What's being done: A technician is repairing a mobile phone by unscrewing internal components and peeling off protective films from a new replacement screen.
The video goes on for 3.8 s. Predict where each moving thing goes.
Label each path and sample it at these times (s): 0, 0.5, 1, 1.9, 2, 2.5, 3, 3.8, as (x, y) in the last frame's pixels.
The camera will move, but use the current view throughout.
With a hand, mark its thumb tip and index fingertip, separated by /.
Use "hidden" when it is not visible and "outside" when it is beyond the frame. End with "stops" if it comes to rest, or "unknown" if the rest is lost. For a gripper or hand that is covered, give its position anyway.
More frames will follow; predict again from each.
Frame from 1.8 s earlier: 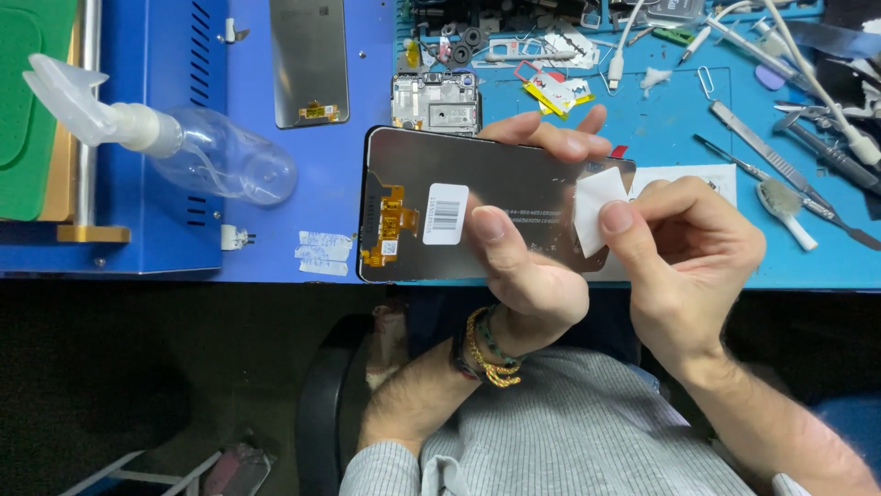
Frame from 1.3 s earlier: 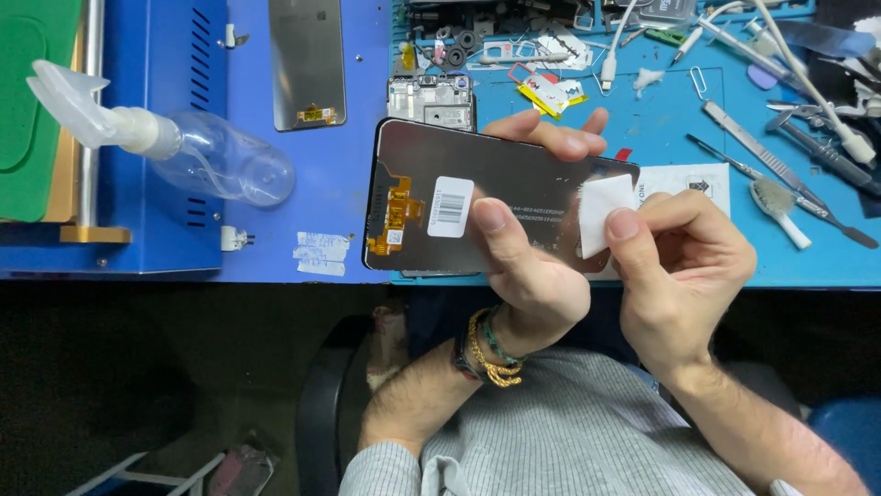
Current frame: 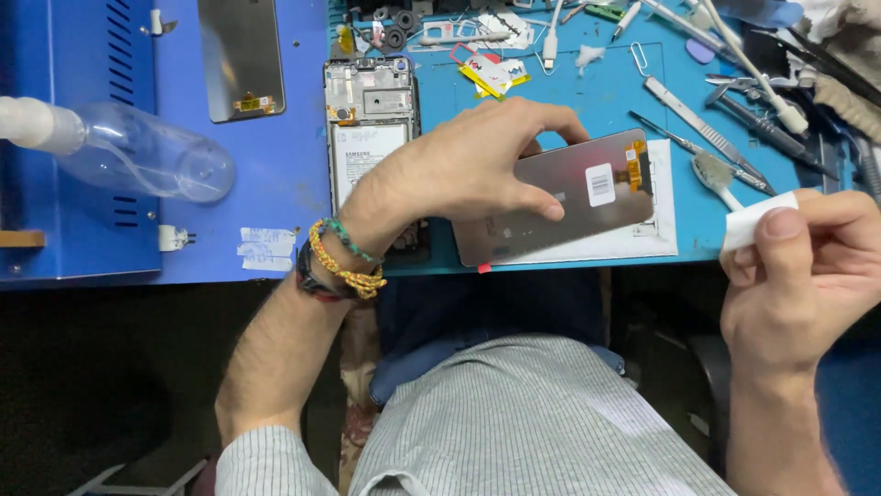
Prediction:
small white cleaning wipe: (754, 223) (602, 291) (574, 334) (524, 294) (529, 301) (534, 343) (555, 433) (553, 380)
left hand: (564, 220)/(586, 158) (613, 317)/(623, 268) (540, 355)/(560, 343) (503, 285)/(508, 280) (513, 293)/(520, 283) (534, 340)/(532, 342) (559, 466)/(574, 458) (542, 376)/(551, 372)
right hand: (777, 208)/(779, 228) (608, 306)/(612, 307) (605, 317)/(590, 327) (556, 297)/(549, 280) (530, 333)/(540, 285) (541, 346)/(550, 337) (541, 400)/(549, 387) (543, 358)/(534, 366)

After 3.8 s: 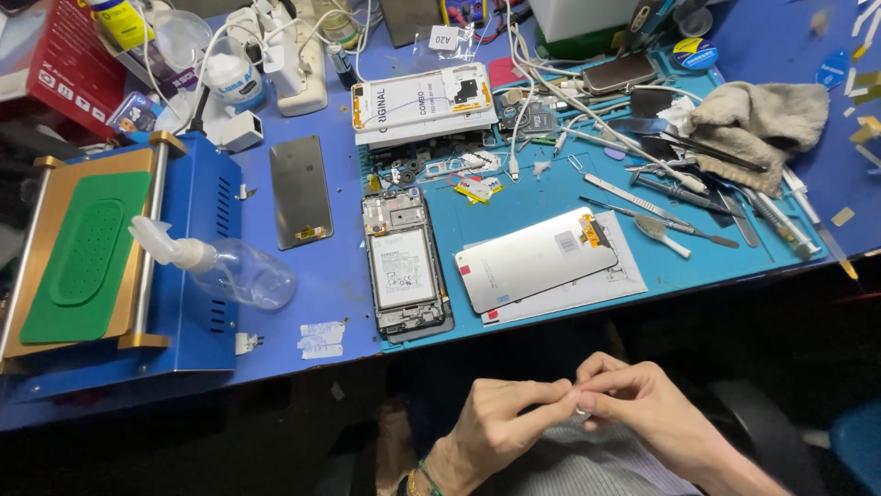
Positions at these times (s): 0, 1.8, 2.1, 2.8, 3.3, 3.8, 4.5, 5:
replacement phone screen with orange flex cable and red tabs: (537, 260) (537, 260) (537, 260) (537, 260) (552, 251) (567, 250) (513, 210) (510, 233)
razor blade with yellow tape: (474, 190) (474, 190) (474, 190) (570, 202) (654, 213) (661, 240) (661, 241) (553, 234)
left hand: (568, 400)/(573, 391) (568, 389)/(586, 379) (556, 402)/(564, 395) (548, 390)/(559, 384) (568, 282)/(528, 213) (587, 281)/(554, 217) (530, 171)/(550, 166) (530, 213)/(524, 169)
right hand: (570, 400)/(565, 410) (832, 367)/(807, 329) (474, 192)/(479, 182) (507, 170)/(500, 194) (661, 197)/(667, 182) (656, 237)/(671, 214) (657, 234)/(677, 220) (550, 232)/(562, 224)

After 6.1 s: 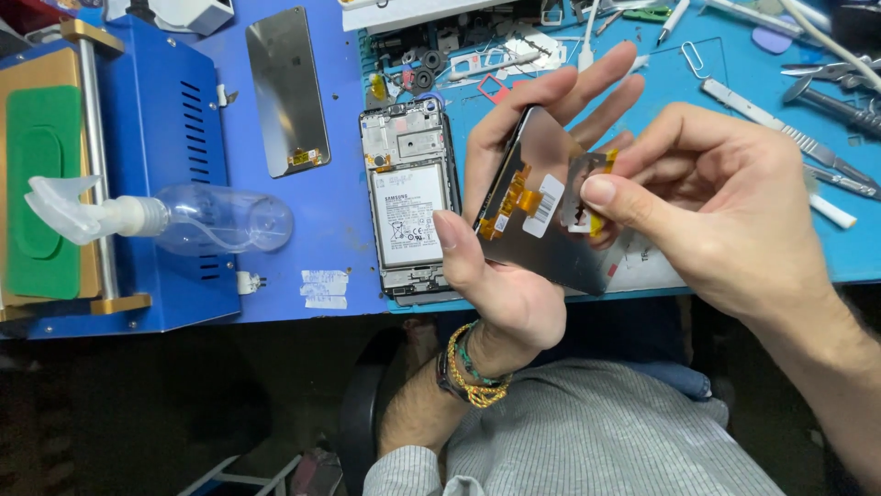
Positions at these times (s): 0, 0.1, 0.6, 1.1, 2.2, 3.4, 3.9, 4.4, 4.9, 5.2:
razor blade with yellow tape: (589, 193) (588, 194) (592, 195) (593, 185) (593, 200) (622, 174) (595, 209) (603, 201) (614, 185) (595, 190)
left hand: (441, 212)/(567, 95) (442, 214)/(566, 97) (449, 206)/(570, 92) (458, 198)/(578, 93) (458, 207)/(573, 96) (456, 207)/(579, 114) (466, 228)/(579, 107) (486, 235)/(597, 119) (492, 226)/(610, 116) (438, 225)/(580, 116)
right hand: (586, 186)/(620, 192) (585, 189)/(619, 193) (586, 186)/(621, 194) (585, 176)/(622, 176) (589, 191)/(616, 192) (614, 159)/(645, 160) (592, 194)/(614, 195) (599, 185)/(614, 179) (604, 167)/(631, 160) (600, 170)/(632, 166)

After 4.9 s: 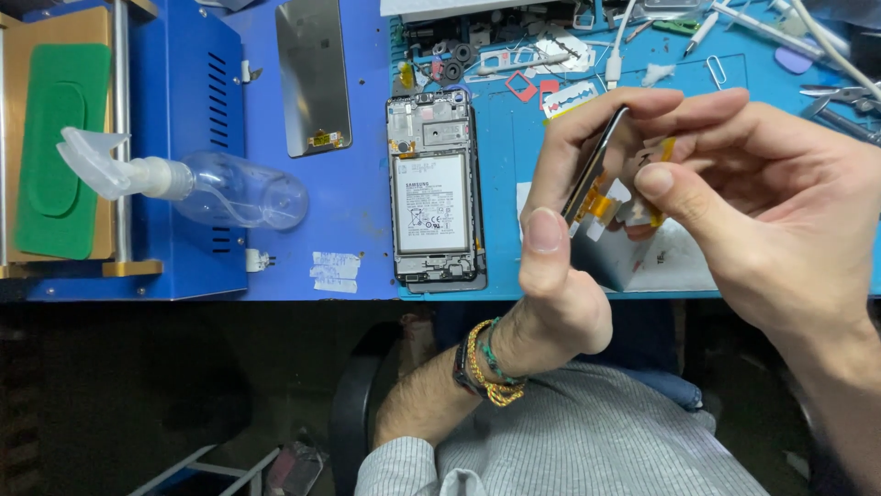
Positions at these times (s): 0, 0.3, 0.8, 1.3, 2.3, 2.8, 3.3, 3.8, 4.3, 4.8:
replacement phone screen with orange flex cable and red tabs: (607, 200) (587, 202) (549, 207) (490, 227) (662, 184) (516, 158) (548, 170) (553, 129) (538, 127) (542, 122)
razor blade with yellow tape: (647, 186) (628, 189) (727, 157) (615, 119) (552, 108) stops
left hand: (549, 207)/(661, 113) (489, 205)/(630, 112) (388, 180)/(507, 98) (333, 229)/(427, 136) (498, 168)/(662, 146) (491, 184)/(541, 92) (547, 262)/(538, 73) (544, 198)/(621, 135) (528, 211)/(605, 150) (519, 193)/(610, 141)
right hand: (637, 168)/(665, 163) (634, 170)/(667, 168) (747, 141)/(767, 124) (612, 101)/(631, 94) (697, 124)/outside (615, 224)/(612, 221) (584, 229)/(591, 234) (588, 213)/(599, 220) (585, 214)/(592, 217) (599, 205)/(595, 214)

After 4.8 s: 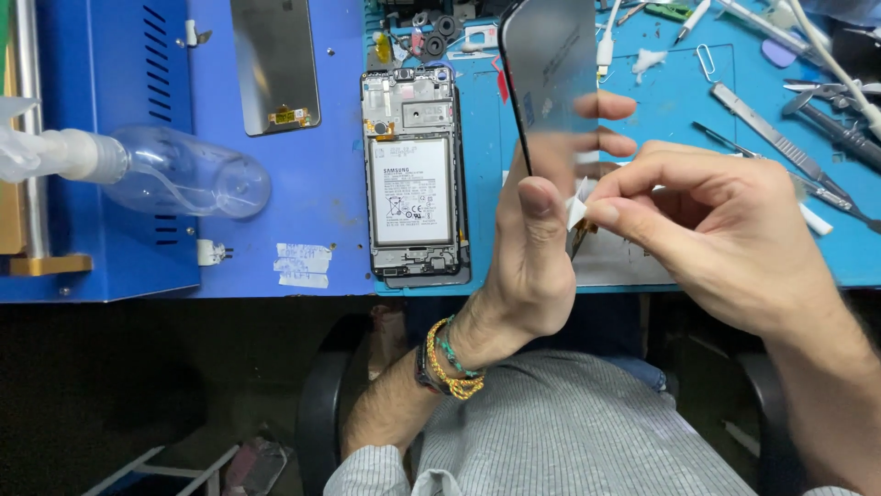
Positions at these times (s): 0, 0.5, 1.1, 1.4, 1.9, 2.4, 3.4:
replacement phone screen with orange flex cable and red tabs: (552, 110) (625, 126) (602, 99) (604, 98) (585, 93) (540, 121) (571, 118)
left hand: (530, 191)/(618, 134) (612, 264)/(598, 75) (573, 175)/(638, 133) (575, 168)/(636, 123) (552, 165)/(626, 122) (534, 251)/(609, 148) (551, 243)/(609, 122)
right hand: (598, 201)/(592, 210) (585, 236)/(611, 240) (589, 228)/(611, 237) (584, 220)/(635, 235) (611, 209)/(601, 205) (576, 217)/(589, 229) (579, 235)/(588, 239)

